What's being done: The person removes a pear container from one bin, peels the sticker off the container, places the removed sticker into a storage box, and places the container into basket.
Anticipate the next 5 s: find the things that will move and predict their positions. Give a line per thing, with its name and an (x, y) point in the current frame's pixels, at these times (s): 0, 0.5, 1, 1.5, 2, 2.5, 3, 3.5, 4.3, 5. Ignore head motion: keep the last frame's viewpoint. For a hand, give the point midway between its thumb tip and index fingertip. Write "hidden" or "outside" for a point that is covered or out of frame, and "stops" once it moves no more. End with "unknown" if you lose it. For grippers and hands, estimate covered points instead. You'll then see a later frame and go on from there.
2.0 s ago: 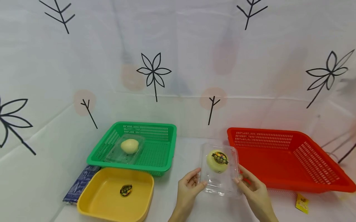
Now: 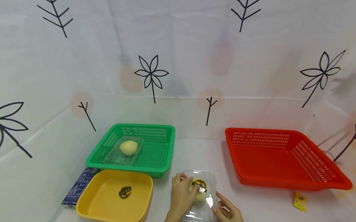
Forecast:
right hand: (220, 202) (218, 196) (216, 189) (215, 192) stops

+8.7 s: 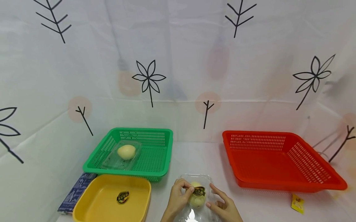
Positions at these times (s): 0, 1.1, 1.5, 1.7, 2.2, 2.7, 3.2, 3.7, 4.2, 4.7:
round dark fruit sticker: (199, 191) (199, 192) (199, 192) (198, 191) (198, 191) (197, 192) (192, 191) (179, 196) (130, 199) (125, 208)
left hand: (198, 190) (197, 191) (197, 191) (197, 191) (197, 191) (196, 191) (193, 189) (177, 193) (131, 198) (128, 205)

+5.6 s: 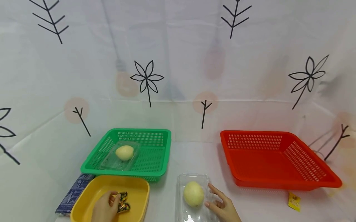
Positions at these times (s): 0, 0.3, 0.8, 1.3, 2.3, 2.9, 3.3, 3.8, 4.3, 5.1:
clear plastic container with pear: (194, 199) (194, 199) (194, 199) (194, 199) (194, 193) (181, 168) (170, 154) (157, 144) (150, 150) (146, 156)
left hand: (124, 198) (140, 193) (182, 199) (187, 202) (185, 197) (171, 175) (159, 164) (145, 152) (138, 153) (136, 156)
right hand: (213, 195) (212, 195) (213, 195) (213, 195) (215, 197) (202, 176) (190, 165) (175, 155) (166, 155) (160, 157)

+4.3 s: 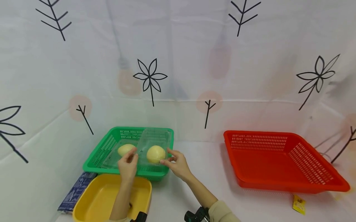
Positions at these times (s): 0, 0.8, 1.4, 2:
clear plastic container with pear: (153, 150) (149, 155) stops

